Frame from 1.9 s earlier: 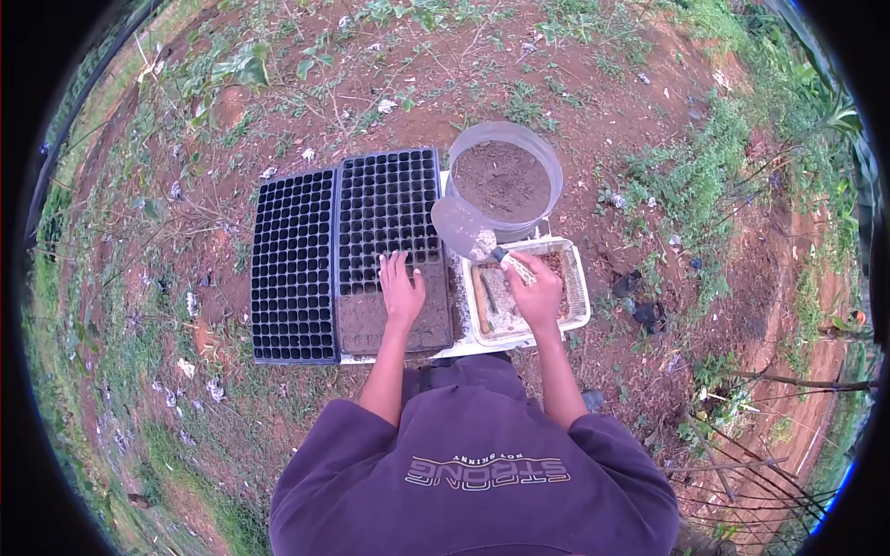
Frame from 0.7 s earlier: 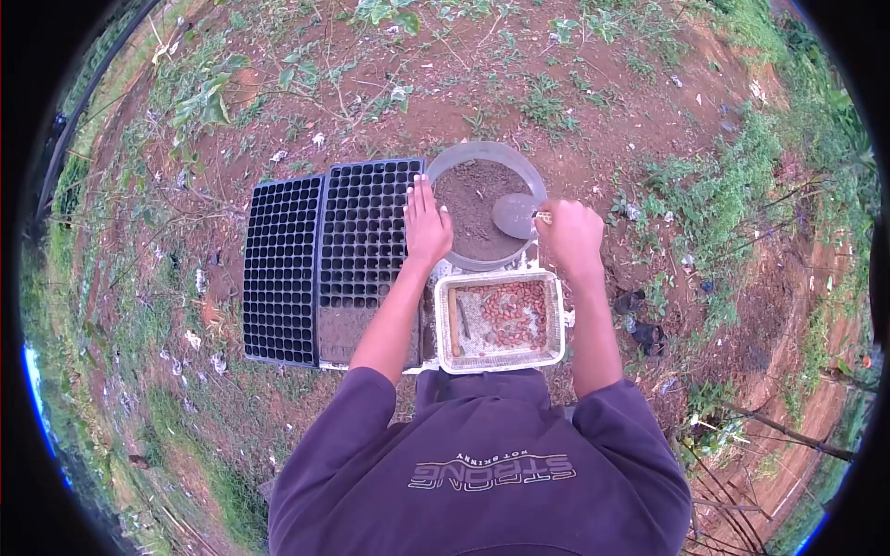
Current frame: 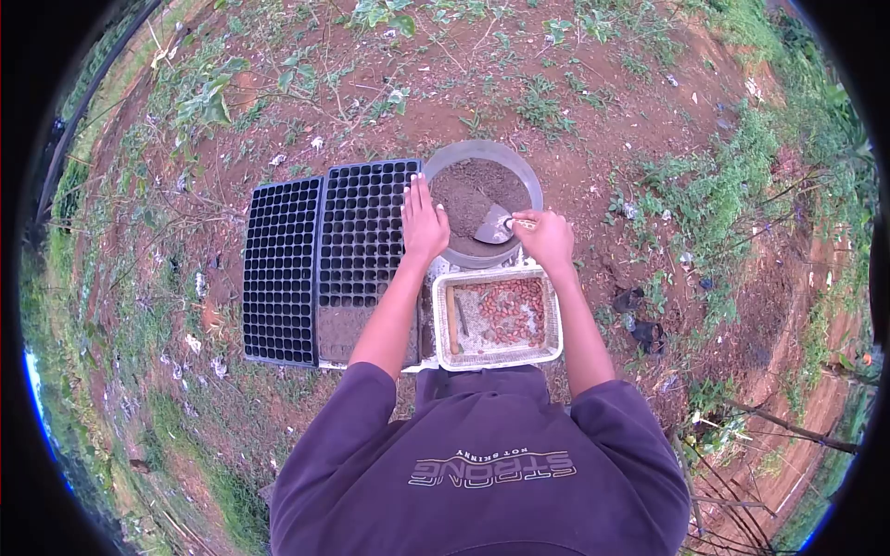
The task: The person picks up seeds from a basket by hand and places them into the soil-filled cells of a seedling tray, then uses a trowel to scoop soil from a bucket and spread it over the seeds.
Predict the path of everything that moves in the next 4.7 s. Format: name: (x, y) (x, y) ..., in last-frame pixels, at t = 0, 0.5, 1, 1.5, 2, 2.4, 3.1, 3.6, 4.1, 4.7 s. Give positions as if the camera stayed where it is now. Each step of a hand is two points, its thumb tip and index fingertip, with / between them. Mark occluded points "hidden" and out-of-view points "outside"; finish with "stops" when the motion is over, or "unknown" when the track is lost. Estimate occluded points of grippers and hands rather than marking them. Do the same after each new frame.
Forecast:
metal garden trowel: (505, 225) (515, 218) (484, 242) (415, 304) (409, 309) (403, 310) (418, 301) (419, 280) (497, 227) (419, 281)
right hand: (514, 227)/(518, 217) (529, 228)/(539, 220) (507, 253)/(515, 238) (437, 310)/(442, 294) (422, 313)/(430, 299) (414, 315)/(423, 301) (439, 308)/(444, 294) (446, 293)/(453, 278) (504, 256)/(514, 246) (443, 306)/(450, 296)

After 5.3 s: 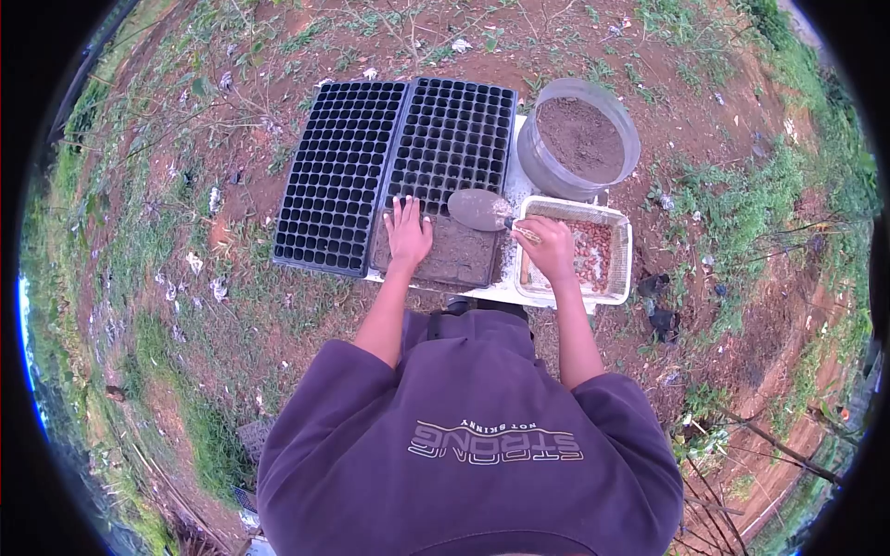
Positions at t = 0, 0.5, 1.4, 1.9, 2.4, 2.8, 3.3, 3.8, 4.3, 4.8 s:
metal garden trowel: (501, 217) (501, 216) (511, 229) (507, 218) (504, 222) (500, 249) (483, 250) (500, 224) (481, 236) (495, 213)
right hand: (515, 233)/(520, 227) (514, 228)/(520, 222) (520, 244)/(527, 237) (516, 243)/(523, 234) (517, 248)/(524, 240) (517, 272)/(523, 263) (497, 264)/(504, 257) (503, 246)/(511, 230) (491, 257)/(498, 240) (495, 238)/(506, 222)

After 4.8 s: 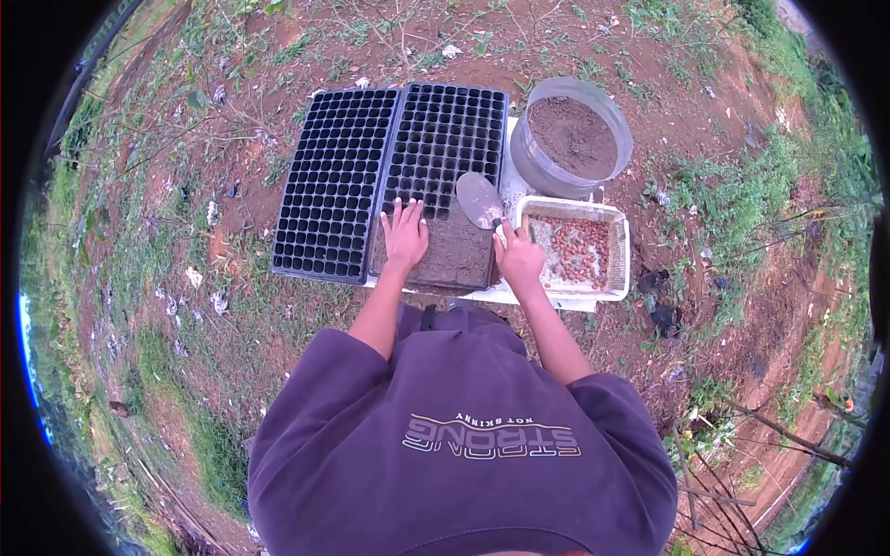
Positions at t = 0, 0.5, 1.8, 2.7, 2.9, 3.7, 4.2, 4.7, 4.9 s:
metal garden trowel: (491, 215) (478, 220) (582, 157) stops
small dark stick: (533, 236) (533, 236) (533, 236) (533, 236) (530, 245) (523, 215) (470, 212) (458, 215) (462, 216)
left hand: (422, 223)/(417, 202) (422, 224)/(418, 202) (545, 176)/(538, 145) (523, 238)/(517, 204) (517, 240)/(509, 204) (448, 227)/(437, 197) unknown
right hand: (492, 240)/(501, 223) (486, 241)/(492, 225) (585, 146)/(595, 138) (534, 260)/(544, 256) (533, 257)/(539, 254) (515, 220)/(521, 214) (472, 219)/(477, 215) (458, 219)/(462, 214) (462, 218)/(465, 214)

